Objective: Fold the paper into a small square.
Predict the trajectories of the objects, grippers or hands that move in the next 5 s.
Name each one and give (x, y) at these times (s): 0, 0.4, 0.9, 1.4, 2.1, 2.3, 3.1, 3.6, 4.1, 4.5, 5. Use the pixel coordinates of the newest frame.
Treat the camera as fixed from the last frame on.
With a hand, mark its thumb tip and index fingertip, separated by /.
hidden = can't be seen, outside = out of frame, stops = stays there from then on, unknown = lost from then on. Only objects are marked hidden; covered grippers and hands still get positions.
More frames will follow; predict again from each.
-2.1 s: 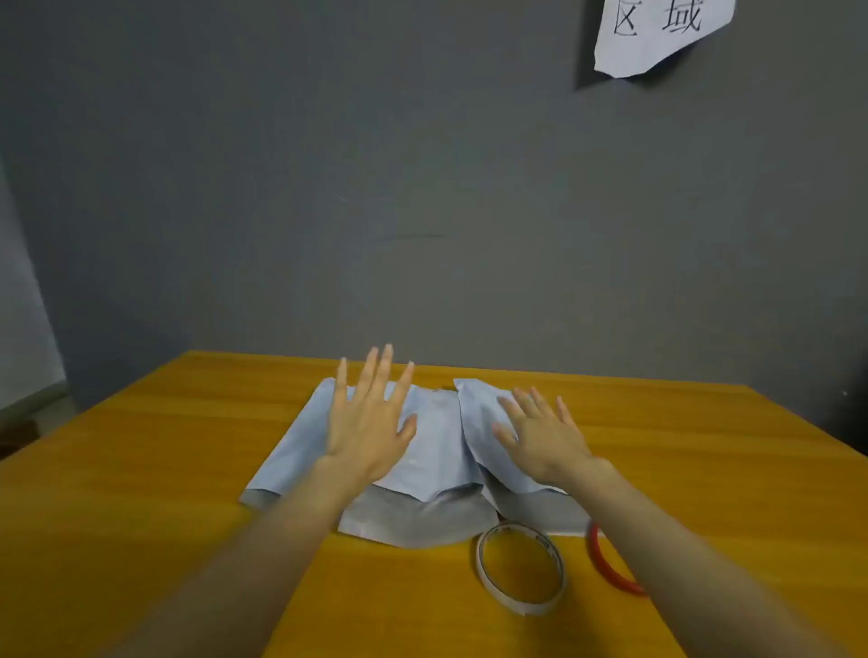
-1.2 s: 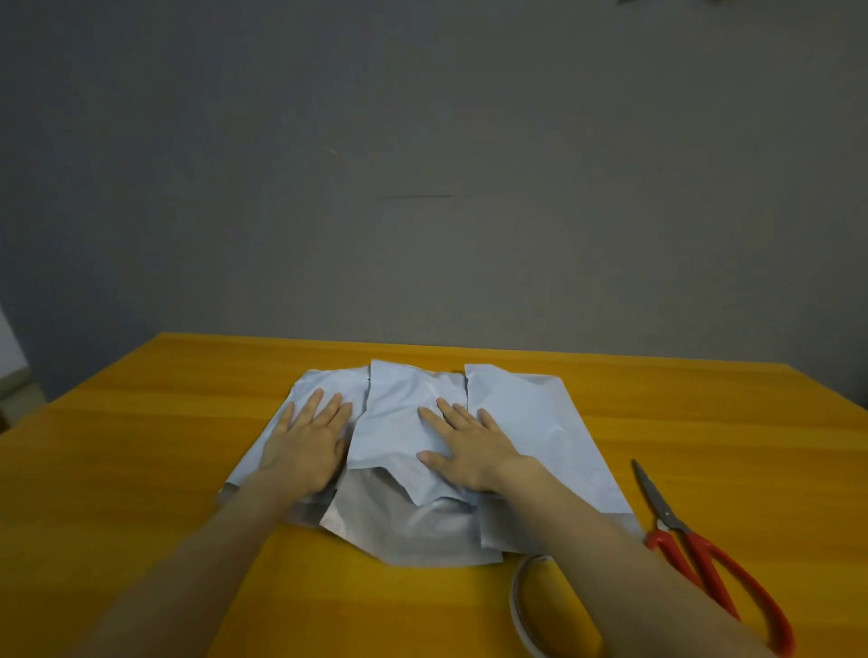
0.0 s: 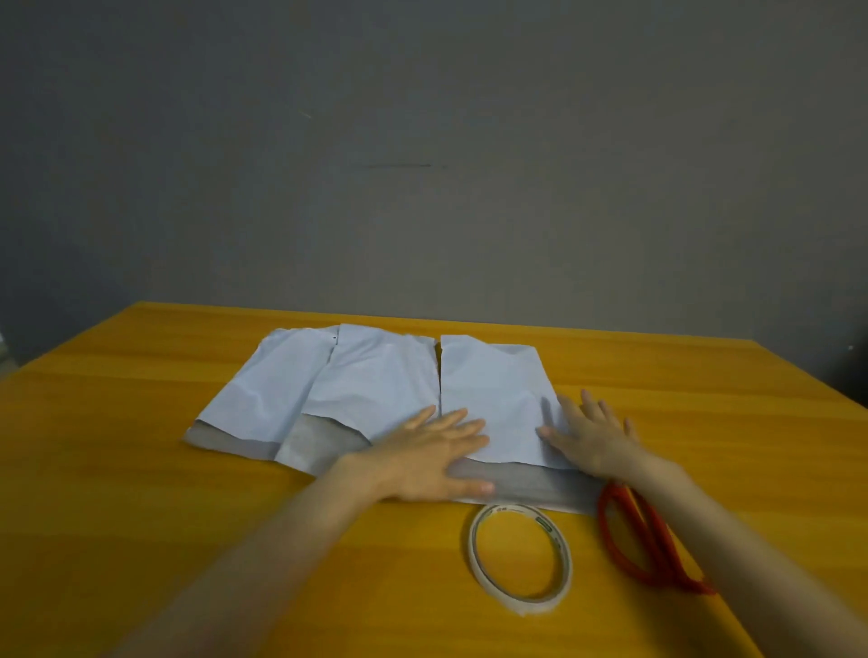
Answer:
white mailer bag with gray flap: (502, 414) (502, 414) (502, 414) (502, 414) (502, 414) (502, 414) (481, 421) (484, 427) (488, 434) (485, 424) (487, 446)
roll of white tape: (519, 556) (519, 556) (557, 499) (611, 432) (621, 420) stops
red-handled scissors: (637, 516) (649, 526) (660, 525) (699, 456) (712, 446) stops
left hand: (488, 480)/(493, 426) (514, 517)/(518, 479) (543, 460)/(538, 463) (584, 412)/(581, 416) (571, 403)/(564, 379) (449, 408)/(487, 383) (399, 452)/(441, 437) (411, 459)/(452, 452) (432, 490)/(489, 493) (418, 470)/(470, 471) (425, 485)/(461, 490)
right hand: (537, 424)/(559, 390) (580, 496)/(579, 432) (592, 553)/(590, 458) (646, 447)/(663, 420) (665, 414)/(664, 378) (611, 444)/(564, 400) (544, 454)/(498, 413) (573, 437)/(532, 410) (601, 434)/(590, 420) (574, 470)/(525, 440) (562, 474)/(541, 473)

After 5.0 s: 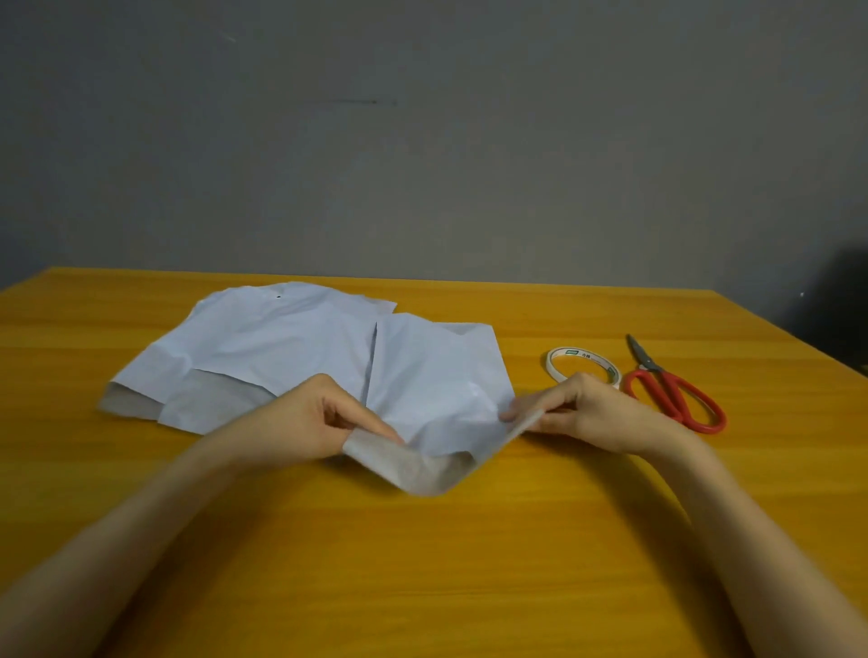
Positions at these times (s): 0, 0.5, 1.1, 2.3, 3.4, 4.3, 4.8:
white mailer bag with gray flap: (441, 396) (464, 461) (462, 468) (460, 459) (474, 458) (468, 448) (464, 444)
left hand: (375, 441)/(410, 441) (395, 326)/(400, 340) (401, 326)/(394, 339) (406, 377)/(380, 387) (388, 345)/(383, 353) (402, 343)/(384, 366) (350, 373)/(385, 337)
right hand: (523, 422)/(501, 423) (528, 353)/(519, 356) (495, 337)/(503, 351) (402, 328)/(406, 345) (512, 327)/(507, 335) (506, 348)/(518, 349) (570, 388)/(532, 347)

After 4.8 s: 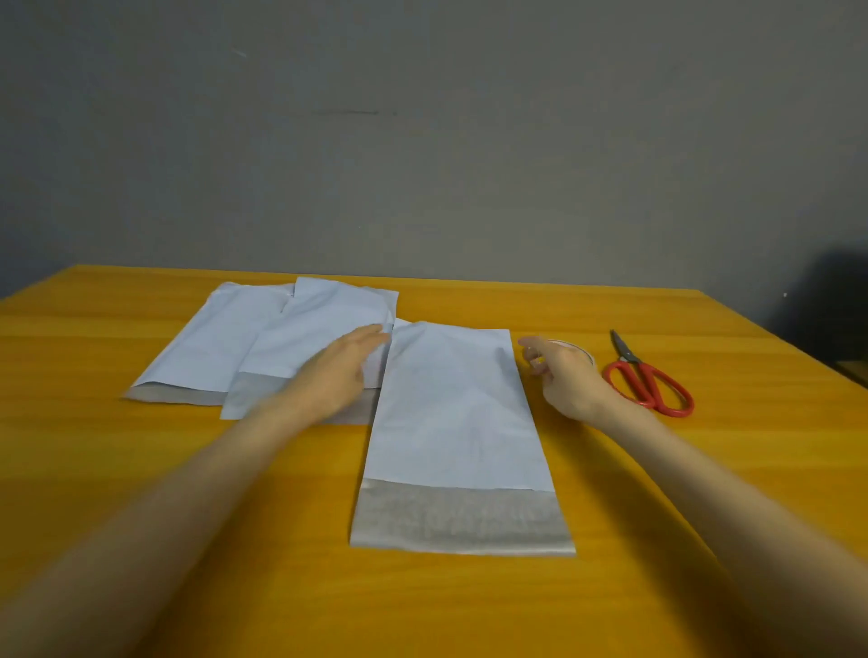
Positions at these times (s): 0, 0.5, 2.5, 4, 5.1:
white mailer bag with gray flap: (454, 423) (454, 423) (454, 404) (452, 389) (451, 383)
left hand: (352, 360)/(384, 328) (433, 400)/(457, 361) (385, 425)/(428, 399) (403, 423)/(380, 445) (388, 370)/(372, 400)
right hand: (552, 375)/(519, 339) (506, 407)/(474, 371) (519, 442)/(481, 398) (517, 422)/(531, 449) (511, 376)/(529, 405)

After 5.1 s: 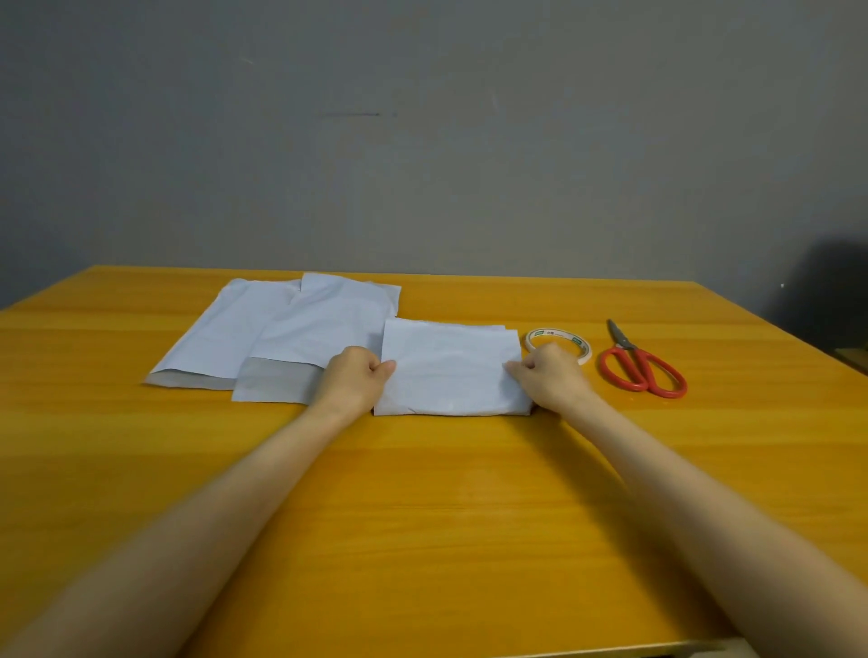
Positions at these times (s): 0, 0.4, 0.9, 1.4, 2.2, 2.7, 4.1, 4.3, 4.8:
white mailer bag with gray flap: (452, 369) (449, 369) (453, 369) (453, 372) (452, 372) (464, 391) (440, 366) (444, 362) (446, 371)
left hand: (391, 355)/(376, 383) (391, 356)/(375, 381) (442, 349)/(439, 316) (406, 332)/(382, 313) (435, 331)/(417, 321) (434, 325)/(406, 334) (360, 332)/(357, 356) (385, 388)/(352, 406) (380, 412)/(363, 416)
right hand: (509, 361)/(526, 387) (506, 355)/(522, 382) (456, 345)/(466, 314) (501, 339)/(525, 325) (489, 353)/(504, 347) (436, 336)/(434, 317) (535, 346)/(526, 371) (500, 402)/(523, 419) (509, 425)/(520, 431)

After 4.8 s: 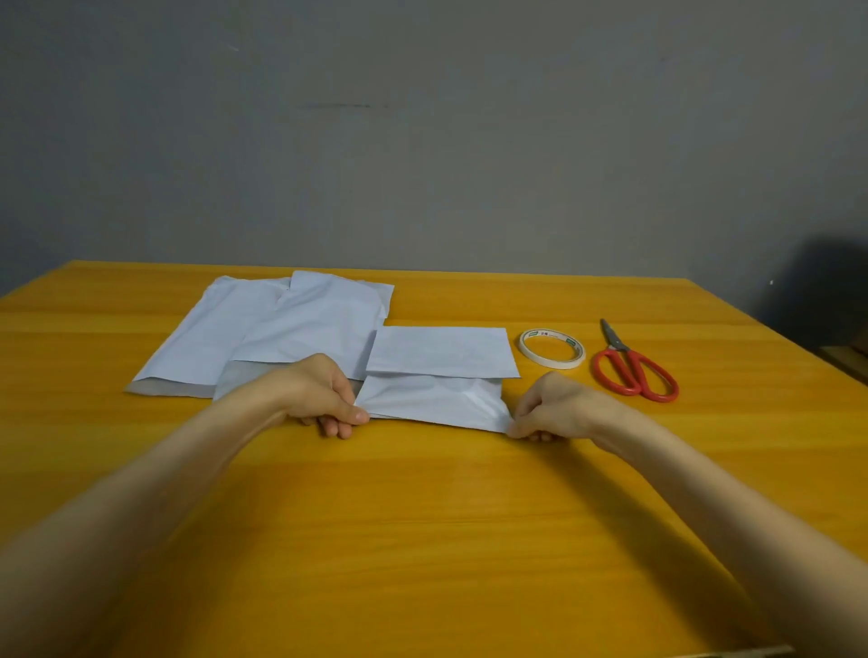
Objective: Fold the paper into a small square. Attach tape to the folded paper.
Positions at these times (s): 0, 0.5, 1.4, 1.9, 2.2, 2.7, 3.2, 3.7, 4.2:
roll of white tape: (551, 349) (551, 349) (551, 349) (551, 349) (546, 346) (431, 263) (433, 255) (410, 259) (416, 257)
left hand: (372, 420)/(355, 426) (368, 373)/(397, 333) (395, 349)/(382, 344) (407, 324)/(387, 305) (404, 314)/(390, 300) (413, 230)/(422, 216) (417, 229)/(413, 264) (392, 231)/(403, 261) (399, 220)/(412, 250)
right hand: (503, 433)/(514, 440) (518, 380)/(489, 342) (494, 361)/(514, 387) (537, 320)/(545, 340) (527, 345)/(540, 357) (439, 235)/(439, 252) (452, 215)/(466, 238) (436, 226)/(445, 243) (441, 223)/(447, 239)

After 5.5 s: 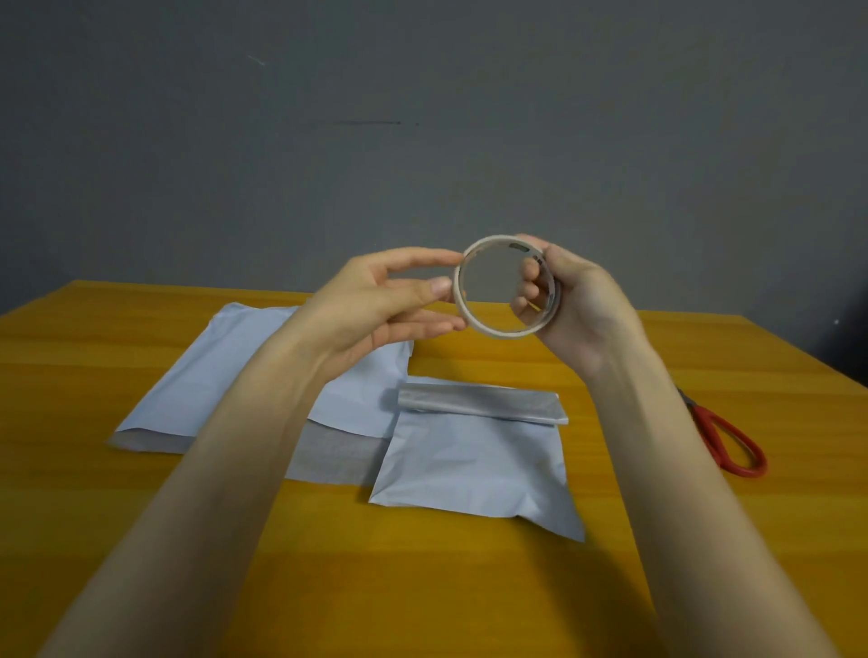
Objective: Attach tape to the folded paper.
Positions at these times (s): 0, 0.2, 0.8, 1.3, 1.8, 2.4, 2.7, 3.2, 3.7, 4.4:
roll of white tape: (506, 286) (505, 281) (530, 348) (544, 351) (514, 384) (554, 368) (597, 373) (576, 384) (517, 391) (526, 389)
left hand: (452, 285)/(468, 258) (435, 291)/(443, 263) (457, 339)/(460, 349) (461, 345)/(465, 352) (461, 318)/(465, 317) (446, 281)/(442, 296) (414, 375)/(384, 399) (429, 357)/(424, 349) (432, 337)/(434, 330) (431, 336)/(433, 332)
right hand: (540, 250)/(512, 239) (543, 243)/(516, 226) (497, 295)/(501, 317) (508, 292)/(513, 329) (465, 341)/(470, 363) (490, 315)/(488, 335) (519, 318)/(520, 341) (490, 331)/(500, 356) (443, 333)/(452, 359) (447, 328)/(456, 353)

